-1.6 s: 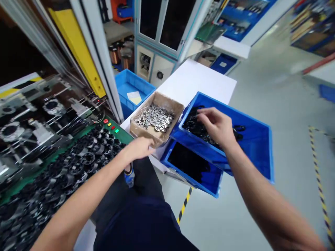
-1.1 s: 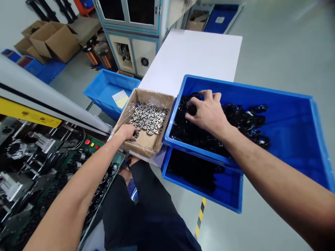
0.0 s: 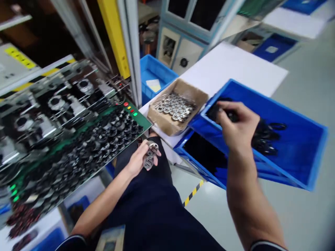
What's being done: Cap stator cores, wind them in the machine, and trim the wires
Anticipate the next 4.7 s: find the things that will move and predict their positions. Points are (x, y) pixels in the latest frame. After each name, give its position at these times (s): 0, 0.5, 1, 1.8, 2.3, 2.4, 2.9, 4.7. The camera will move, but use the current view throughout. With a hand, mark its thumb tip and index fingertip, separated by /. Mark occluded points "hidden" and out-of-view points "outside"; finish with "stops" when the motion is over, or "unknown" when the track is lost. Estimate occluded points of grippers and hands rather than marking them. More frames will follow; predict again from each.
pair of steel stator cores: (150, 155) (110, 191) (114, 179) (131, 170) (125, 165) (125, 166) (121, 165) (137, 178)
black plastic pronged cap: (216, 113) (108, 188) (118, 175) (133, 162) (127, 159) (127, 159) (125, 159) hidden
black plastic pronged cap: (230, 116) (125, 189) (131, 176) (147, 169) (146, 174) (144, 175) (135, 173) hidden
left hand: (148, 143)/(153, 147) (99, 176)/(123, 165) (110, 171)/(125, 162) (128, 156)/(139, 158) (123, 156)/(131, 153) (123, 157)/(131, 153) (119, 161)/(129, 152) (134, 162)/(140, 167)
right hand: (215, 111)/(214, 108) (117, 181)/(105, 187) (125, 170)/(114, 170) (134, 171)/(130, 164) (138, 186)/(141, 169) (137, 186)/(138, 170) (133, 185)/(133, 166) (189, 154)/(193, 156)

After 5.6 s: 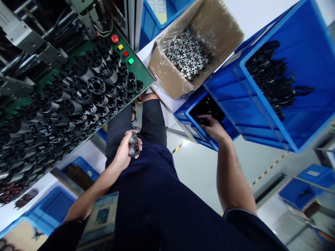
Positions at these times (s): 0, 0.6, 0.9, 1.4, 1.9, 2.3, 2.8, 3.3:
pair of steel stator cores: (133, 145) (149, 151) (156, 153) (153, 155) (145, 143) (140, 142) (140, 146) (136, 146)
black plastic pronged cap: hidden hidden hidden (145, 144) (133, 132) (130, 132) (126, 133) (123, 133)
black plastic ring cap: (203, 121) (209, 117) (166, 147) (163, 152) (150, 133) (144, 131) (146, 137) (143, 136)
black plastic ring cap: hidden (219, 122) (189, 149) (181, 147) (177, 147) (154, 149) (156, 155) (148, 155)
left hand: (134, 129)/(136, 132) (144, 133)/(155, 137) (150, 141)/(168, 128) (156, 151)/(174, 136) (147, 130)/(154, 126) (132, 120)/(151, 121) (145, 133)/(154, 126) (129, 127)/(152, 126)
right hand: (196, 123)/(199, 120) (204, 116)/(205, 114) (168, 145)/(170, 142) (163, 151)/(163, 153) (172, 153)/(172, 139) (146, 164)/(158, 141) (150, 168)/(156, 148) (146, 166)/(152, 148)

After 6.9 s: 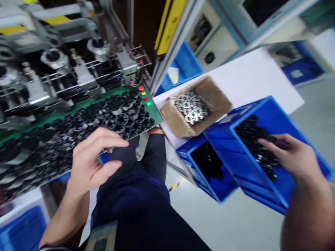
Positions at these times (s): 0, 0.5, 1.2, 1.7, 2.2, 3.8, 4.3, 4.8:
pair of steel stator cores: hidden (185, 100) (202, 97) (167, 157) (149, 181) (147, 166) (162, 176) (147, 178)
black plastic pronged cap: hidden hidden (280, 127) (208, 168) (159, 182) (153, 158) (158, 160) hidden
black plastic pronged cap: hidden hidden (284, 133) (219, 170) (168, 189) (154, 179) (171, 179) hidden
left hand: (141, 156)/(145, 143) (184, 105)/(183, 101) (200, 99)/(198, 95) (173, 137)/(173, 139) (150, 171)/(168, 160) (144, 147)/(157, 150) (154, 158)/(156, 153) (151, 156)/(160, 163)
right hand: (257, 132)/(272, 139) (250, 130)/(255, 127) (274, 132)/(279, 119) (210, 163)/(224, 160) (163, 179)/(164, 184) (151, 192)/(160, 175) (155, 198)/(175, 184) (159, 185)/(157, 174)

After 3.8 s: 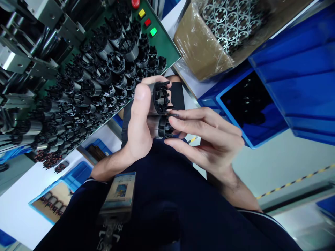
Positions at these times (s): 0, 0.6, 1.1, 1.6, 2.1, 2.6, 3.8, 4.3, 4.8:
pair of steel stator cores: (153, 112) (179, 122) (161, 133) (148, 126) (157, 130) (185, 125) (180, 130) (172, 118) (169, 116)
black plastic pronged cap: (161, 98) (169, 100) hidden hidden hidden hidden hidden hidden hidden
black plastic pronged cap: (165, 128) (193, 124) hidden hidden hidden hidden hidden hidden hidden
black plastic ring cap: hidden hidden hidden hidden (240, 92) (198, 123) (192, 129) (176, 104) (178, 105)
black plastic ring cap: hidden hidden hidden hidden hidden (210, 127) (205, 133) (210, 134) (182, 130)
left hand: (140, 77)/(168, 86) (162, 95)/(165, 91) (162, 108)/(175, 114) (146, 115)/(158, 117) (161, 116)/(158, 116) (181, 111)/(196, 111) (182, 124)/(198, 124) (175, 97)/(178, 98) (178, 93)/(182, 97)
right hand: (165, 144)/(174, 119) (171, 149)/(200, 128) (175, 137)/(173, 126) (232, 90)/(244, 78) (233, 92)/(237, 89) (191, 137)/(205, 136) (184, 144)/(204, 125) (198, 151)/(214, 132) (176, 145)/(190, 121)

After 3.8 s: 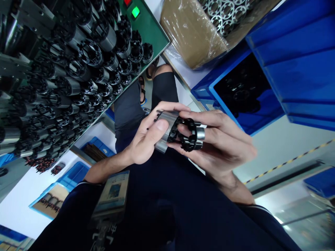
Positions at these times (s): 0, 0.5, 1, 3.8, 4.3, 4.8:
pair of steel stator cores: (163, 130) (152, 118) (149, 116) (35, 118) (34, 120) hidden
black plastic ring cap: (174, 130) (155, 102) (158, 103) hidden hidden hidden
black plastic ring cap: (188, 135) (192, 136) (165, 130) hidden hidden hidden
left hand: (163, 125)/(183, 122) (150, 94)/(159, 93) (152, 90)/(163, 92) (49, 121)/(33, 111) (47, 121)/(36, 110) unknown
right hand: (169, 145)/(183, 127) (180, 155)/(196, 135) (161, 146)/(169, 122) unknown

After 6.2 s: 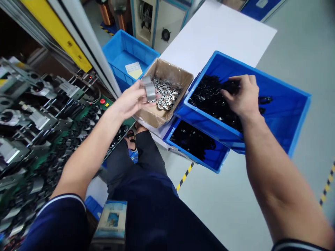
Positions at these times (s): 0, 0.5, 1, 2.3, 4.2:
pair of steel stator cores: (149, 90) (99, 169) hidden (116, 189) (117, 194)
black plastic pronged cap: (230, 88) (108, 174) (104, 182) (122, 187) (120, 197)
black plastic pronged cap: hidden (118, 183) (112, 185) (133, 194) (131, 201)
left hand: (150, 93)/(151, 84) (88, 145)/(106, 150) unknown
right hand: (219, 94)/(229, 79) (110, 181)/(100, 168) (103, 191)/(100, 178) (121, 194)/(118, 185) (125, 196)/(113, 198)

